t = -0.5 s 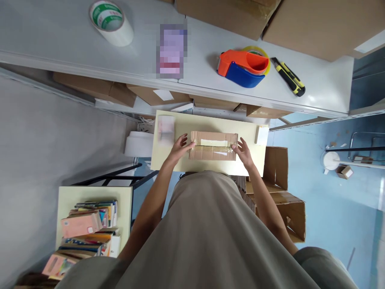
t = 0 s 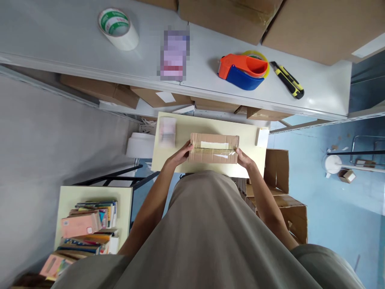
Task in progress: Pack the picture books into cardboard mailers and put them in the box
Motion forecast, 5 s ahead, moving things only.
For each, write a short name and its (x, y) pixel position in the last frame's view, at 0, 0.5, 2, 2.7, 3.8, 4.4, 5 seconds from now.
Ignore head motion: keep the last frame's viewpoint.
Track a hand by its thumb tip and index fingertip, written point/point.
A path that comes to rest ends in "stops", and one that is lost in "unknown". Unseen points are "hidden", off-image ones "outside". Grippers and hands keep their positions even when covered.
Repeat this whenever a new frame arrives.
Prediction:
small brown cardboard mailer box: (214, 149) (213, 145) (212, 149) (212, 149) (200, 145) (209, 145) (211, 145)
orange and blue tape dispenser: (244, 70) (244, 70) (226, 121) (201, 149) (231, 149) (226, 144) (226, 150)
left hand: (194, 145)/(199, 139) (197, 139)/(197, 139) (210, 139)/(209, 136) (183, 150)/(186, 144) (184, 135)/(185, 139) (196, 135)/(195, 141) (197, 137)/(195, 137)
right hand: (236, 148)/(224, 143) (231, 141)/(225, 140) (218, 135)/(219, 126) (192, 161)/(201, 153) (212, 152)/(232, 158) (210, 145)/(228, 150) (211, 151)/(229, 157)

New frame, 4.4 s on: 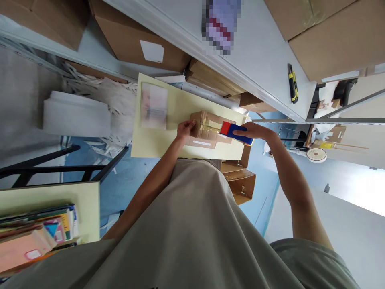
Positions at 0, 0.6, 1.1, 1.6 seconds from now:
small brown cardboard mailer box: (209, 130) (213, 131) (217, 135) (225, 138)
orange and blue tape dispenser: (236, 132) (234, 138) (229, 137) (259, 145)
left hand: (198, 118)/(194, 124) (200, 120)/(196, 120) (208, 126)/(203, 128) (211, 129)/(208, 131)
right hand: (229, 133)/(241, 139) (230, 139)/(241, 145) (232, 140)/(238, 142) (267, 146)/(269, 150)

